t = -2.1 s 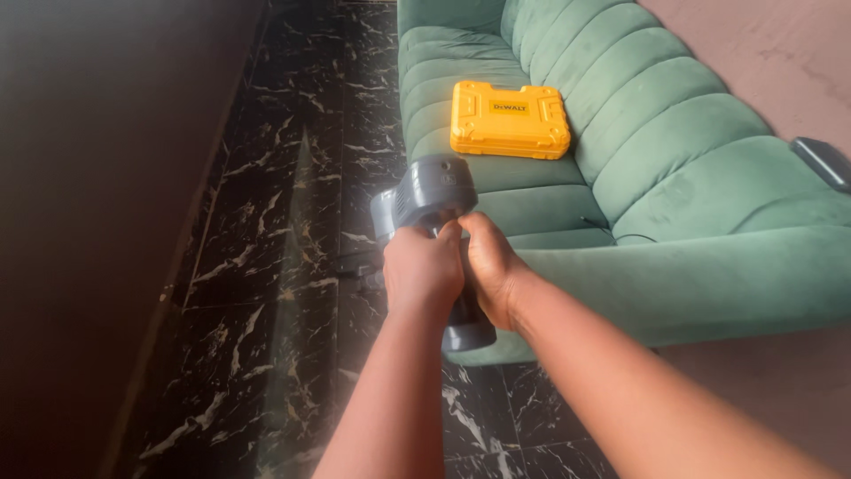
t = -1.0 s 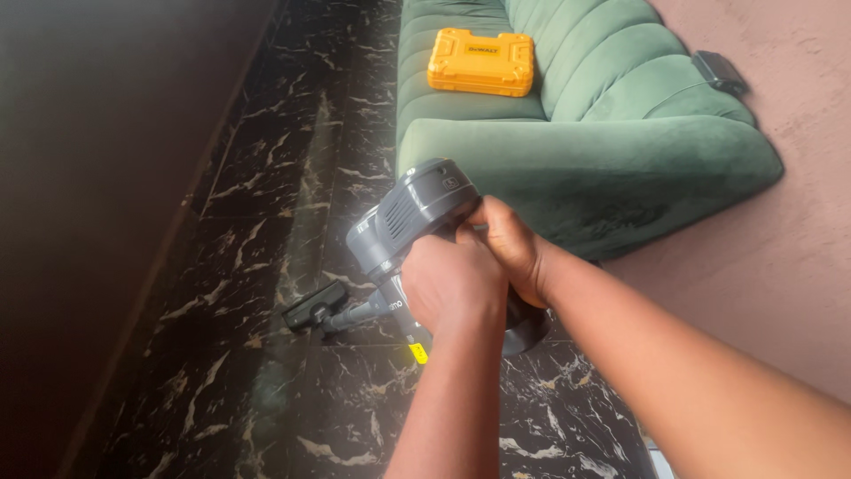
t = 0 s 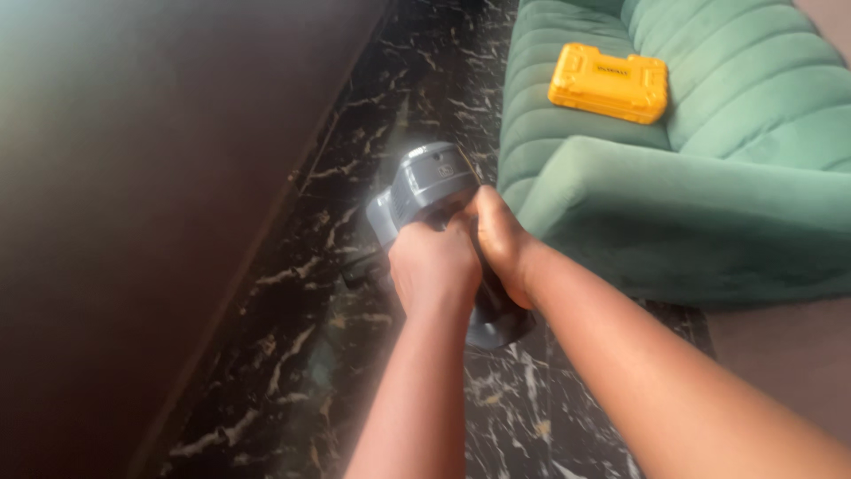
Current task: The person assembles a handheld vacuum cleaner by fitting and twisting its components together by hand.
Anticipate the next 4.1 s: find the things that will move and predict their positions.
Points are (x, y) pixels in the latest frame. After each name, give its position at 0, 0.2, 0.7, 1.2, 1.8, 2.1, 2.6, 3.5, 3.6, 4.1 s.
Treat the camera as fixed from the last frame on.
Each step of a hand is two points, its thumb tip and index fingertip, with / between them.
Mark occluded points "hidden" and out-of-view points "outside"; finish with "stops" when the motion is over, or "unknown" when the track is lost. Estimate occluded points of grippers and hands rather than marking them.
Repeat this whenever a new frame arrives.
gray cordless stick vacuum cleaner: (425, 194) (373, 168) (320, 113) (316, 49) outside outside outside outside outside outside
left hand: (461, 209)/(441, 232) (403, 187)/(391, 213) (342, 135)/(338, 158) (336, 66)/(331, 89) (309, 16)/(304, 46) (297, 9)/(289, 30) outside outside outside outside
right hand: (460, 193)/(417, 224) (405, 175)/(371, 206) (339, 124)/(321, 153) (337, 55)/(320, 84) (301, 6)/(285, 32) outside/(279, 24) outside outside outside outside

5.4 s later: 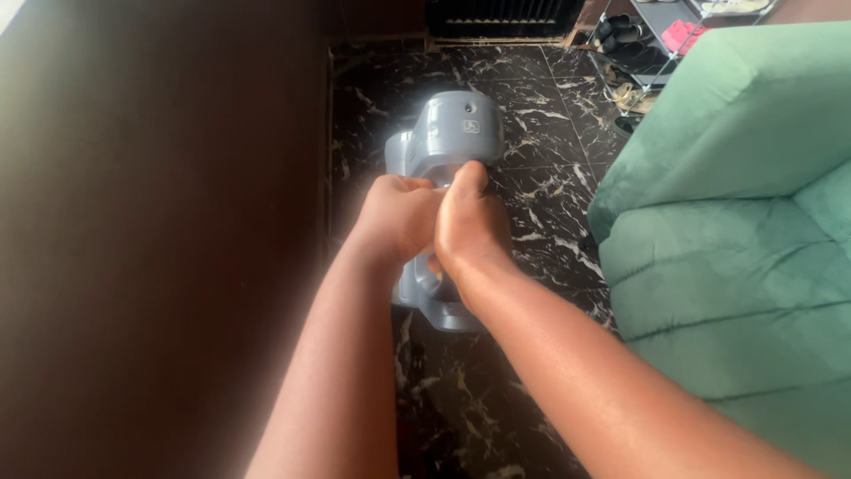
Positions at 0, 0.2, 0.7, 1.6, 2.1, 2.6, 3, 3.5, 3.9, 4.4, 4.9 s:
gray cordless stick vacuum cleaner: (449, 141) (438, 86) (379, 27) (454, 100) (529, 221) (557, 395) outside outside outside hidden hidden
left hand: (465, 200)/(452, 221) (447, 137)/(439, 157) (405, 65)/(406, 82) (486, 148)/(494, 155) (560, 275)/(571, 284) (591, 468)/(602, 463) outside outside outside unknown
right hand: (470, 169)/(428, 207) (453, 111)/(415, 154) (412, 37)/(402, 93) (493, 109)/(489, 180) (581, 245)/(566, 321) (627, 450)/outside outside outside outside outside unknown

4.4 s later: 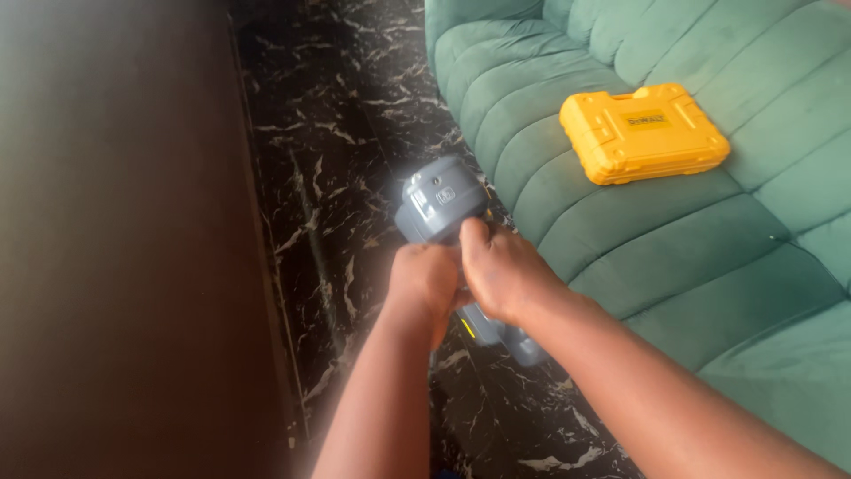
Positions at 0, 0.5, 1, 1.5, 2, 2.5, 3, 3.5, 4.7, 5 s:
gray cordless stick vacuum cleaner: (439, 206) (499, 385) outside outside outside outside outside outside (751, 286) (706, 226)
left hand: (469, 243)/(477, 245) (535, 464)/(546, 451) outside outside outside outside outside outside (786, 332)/(766, 333) (731, 266)/(720, 265)
right hand: (485, 242)/(485, 240) (552, 435)/(555, 439) outside outside unknown

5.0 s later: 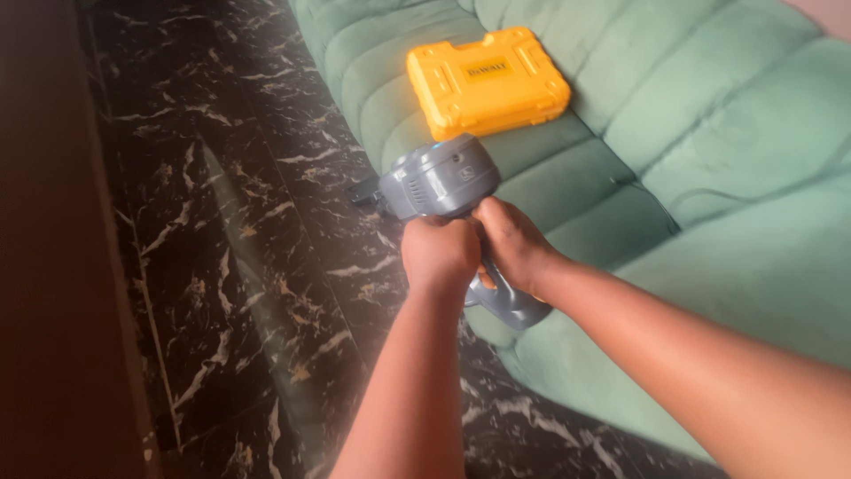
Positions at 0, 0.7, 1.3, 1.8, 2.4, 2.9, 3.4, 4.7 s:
gray cordless stick vacuum cleaner: (440, 186) (359, 67) outside outside outside outside outside (271, 172)
left hand: (466, 228)/(470, 227) (384, 100)/(388, 110) (336, 22)/(339, 34) outside outside outside outside/(321, 12) (292, 209)/(290, 223)
right hand: (481, 200)/(465, 244) (389, 78)/(383, 118) (344, 0)/(338, 31) outside outside outside outside/(317, 8) (311, 195)/(285, 215)

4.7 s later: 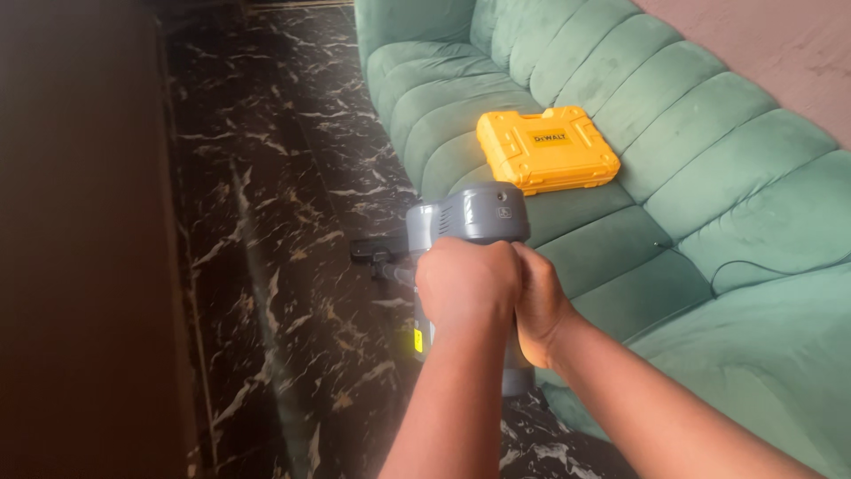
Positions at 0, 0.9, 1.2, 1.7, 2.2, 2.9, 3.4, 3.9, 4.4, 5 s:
gray cordless stick vacuum cleaner: (468, 224) outside outside (513, 385) (364, 244) (316, 105) (266, 35) outside outside outside
left hand: (496, 257)/(474, 267) outside outside (541, 449)/(531, 470) (390, 293)/(390, 312) (338, 142)/(334, 163) (275, 69)/(277, 88) (229, 34)/(243, 45) (232, 3)/(245, 10) outside
right hand: (502, 246)/(466, 259) outside outside (550, 413)/(511, 430) (399, 264)/(382, 301) (327, 122)/(315, 163) (267, 44)/(261, 82) (217, 7)/(217, 35) outside/(221, 5) outside

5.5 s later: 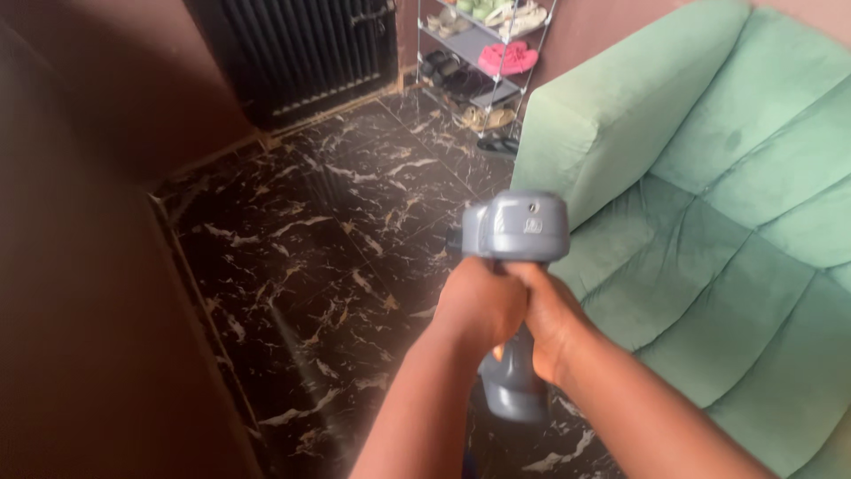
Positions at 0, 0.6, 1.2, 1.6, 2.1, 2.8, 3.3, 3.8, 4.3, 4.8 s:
gray cordless stick vacuum cleaner: (516, 234) (517, 130) (487, 65) (483, 30) (481, 55) (523, 82) (491, 86) (455, 55) (462, 26) outside
left hand: (512, 283)/(498, 275) (495, 166)/(508, 176) (465, 81)/(472, 98) (457, 60)/(462, 74) (461, 71)/(466, 89) (535, 93)/(518, 118) (503, 105)/(499, 121) (464, 66)/(463, 79) (472, 39)/(471, 50) outside/(502, 3)
right hand: (503, 259)/(489, 282) (501, 151)/(485, 165) (472, 81)/(458, 91) (468, 40)/(453, 55) (467, 70)/(449, 84) (526, 111)/(511, 127) (493, 114)/(476, 133) (464, 78)/(455, 96) (472, 53)/(468, 69) (511, 42)/(503, 44)

